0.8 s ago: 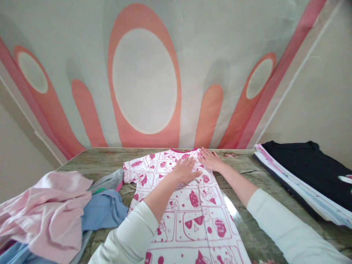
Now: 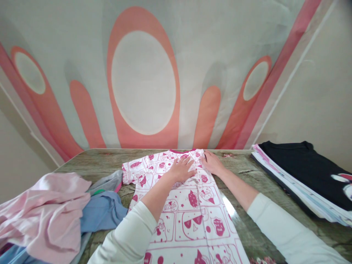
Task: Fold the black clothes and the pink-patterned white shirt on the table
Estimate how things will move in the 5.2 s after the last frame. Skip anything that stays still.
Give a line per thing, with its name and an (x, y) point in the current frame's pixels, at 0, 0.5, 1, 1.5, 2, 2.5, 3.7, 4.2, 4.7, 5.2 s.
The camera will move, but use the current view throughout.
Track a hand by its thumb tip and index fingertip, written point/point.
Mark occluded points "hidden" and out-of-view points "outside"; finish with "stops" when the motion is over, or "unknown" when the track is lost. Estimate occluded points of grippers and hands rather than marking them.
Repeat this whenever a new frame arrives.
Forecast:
left hand: (197, 172)/(195, 161) (197, 172)/(193, 160) (178, 158)/(176, 152) (176, 159)/(174, 157) (176, 159)/(175, 154) (199, 171)/(196, 161) (188, 167)/(188, 158) (180, 162)/(181, 155) (180, 163)/(182, 164) (176, 162)/(171, 164)
right hand: (201, 158)/(201, 153) (204, 160)/(198, 157) (204, 160)/(198, 153) (204, 159)/(197, 152) (204, 160)/(198, 151) (199, 158)/(192, 152) (200, 197)/(193, 184) (196, 189)/(192, 182) (200, 179)/(196, 178) (204, 181)/(194, 180)

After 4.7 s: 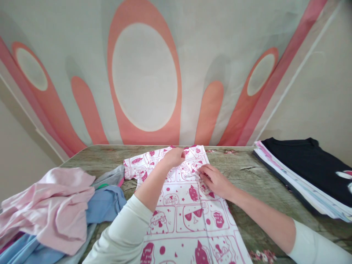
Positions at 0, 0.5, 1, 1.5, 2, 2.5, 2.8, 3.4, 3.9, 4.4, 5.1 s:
left hand: (182, 159)/(183, 160) (177, 158)/(173, 160) (190, 167)/(187, 162) (189, 179)/(194, 173) (175, 159)/(170, 164) (176, 156)/(175, 157) (176, 155)/(175, 153) (196, 163)/(197, 157) (198, 169)/(195, 157) (198, 168)/(185, 152) (199, 167)/(185, 153)
right hand: (202, 175)/(197, 174) (205, 176)/(195, 175) (204, 177)/(201, 176) (203, 178)/(199, 178) (203, 178)/(200, 178) (203, 178)/(200, 177) (203, 179)/(198, 176) (203, 180)/(196, 179) (200, 159)/(194, 157) (199, 149)/(197, 147) (197, 146)/(197, 148)

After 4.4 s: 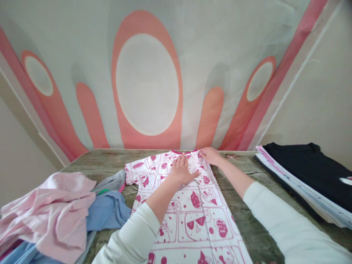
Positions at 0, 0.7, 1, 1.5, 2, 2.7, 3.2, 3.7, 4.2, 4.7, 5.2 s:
pink-patterned white shirt: (186, 208) (185, 207) (185, 208) (186, 208) (186, 208) (221, 215) stops
left hand: (200, 173)/(187, 156) (201, 172)/(186, 157) (201, 173)/(186, 158) (199, 170)/(197, 160) (198, 171)/(196, 161) (198, 171)/(197, 161) (200, 170)/(198, 161) (217, 162)/(214, 154) (230, 190)/(232, 181) (231, 191)/(232, 182) (239, 209)/(239, 194)
right hand: (201, 153)/(199, 152) (198, 150)/(198, 152) (205, 150)/(203, 149) (202, 156)/(199, 150) (200, 170)/(199, 161) (221, 233)/(212, 200) (216, 233)/(210, 200) (237, 215)/(230, 188) (244, 236)/(233, 202) outside outside

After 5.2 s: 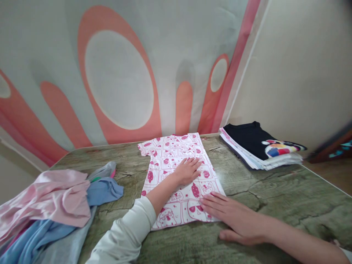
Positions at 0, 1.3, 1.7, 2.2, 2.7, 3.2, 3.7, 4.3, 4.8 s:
pink-patterned white shirt: (177, 172) (177, 172) (177, 172) (177, 172) (177, 172) (177, 172) (177, 172) (177, 172) (180, 181)
left hand: (201, 172)/(203, 163) (204, 185)/(205, 173) (204, 186)/(204, 173) (194, 189)/(191, 173) (161, 174)/(155, 164) (160, 174)/(154, 165) (161, 175)/(153, 165) (147, 171)/(147, 165) (146, 170)/(146, 169)
right hand: (224, 242)/(203, 208) (193, 150)/(194, 144) (191, 144)/(194, 139) (192, 144)/(194, 138) (192, 144)/(194, 139) (184, 152)/(186, 145) stops

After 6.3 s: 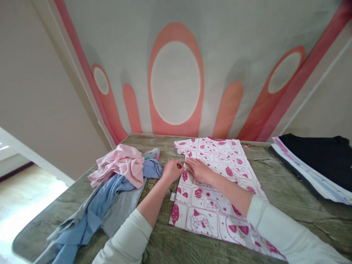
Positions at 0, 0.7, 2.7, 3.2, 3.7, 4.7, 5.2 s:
pink-patterned white shirt: (219, 180) (220, 181) (218, 178) (221, 176) (232, 178) (223, 175) (223, 175)
left hand: (183, 168)/(182, 169) (183, 168)/(182, 169) (186, 142)/(182, 144) (197, 130)/(195, 130) (230, 140)/(229, 143) (206, 136)/(206, 135) (206, 137)/(204, 137)
right hand: (187, 170)/(185, 162) (186, 187)/(185, 171) (181, 220)/(172, 216) (194, 213)/(196, 211) (210, 221)/(219, 221) (232, 142)/(232, 143) (232, 144)/(231, 142)

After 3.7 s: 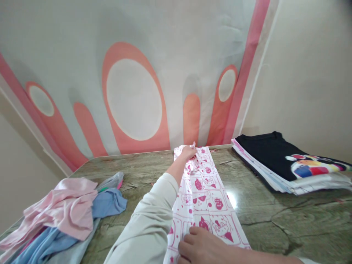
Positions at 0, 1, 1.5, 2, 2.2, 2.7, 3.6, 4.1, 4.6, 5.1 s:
left hand: (197, 151)/(196, 154) (176, 149)/(177, 148) (176, 150)/(175, 150) (176, 150)/(174, 150) (175, 150)/(174, 150) (178, 149)/(178, 149) (193, 175)/(193, 167) (192, 177)/(200, 169) (176, 150)/(177, 148) (175, 149)/(175, 150)
right hand: outside/(185, 261) (201, 152)/(201, 153) (201, 153)/(200, 152) (201, 152)/(202, 151) stops

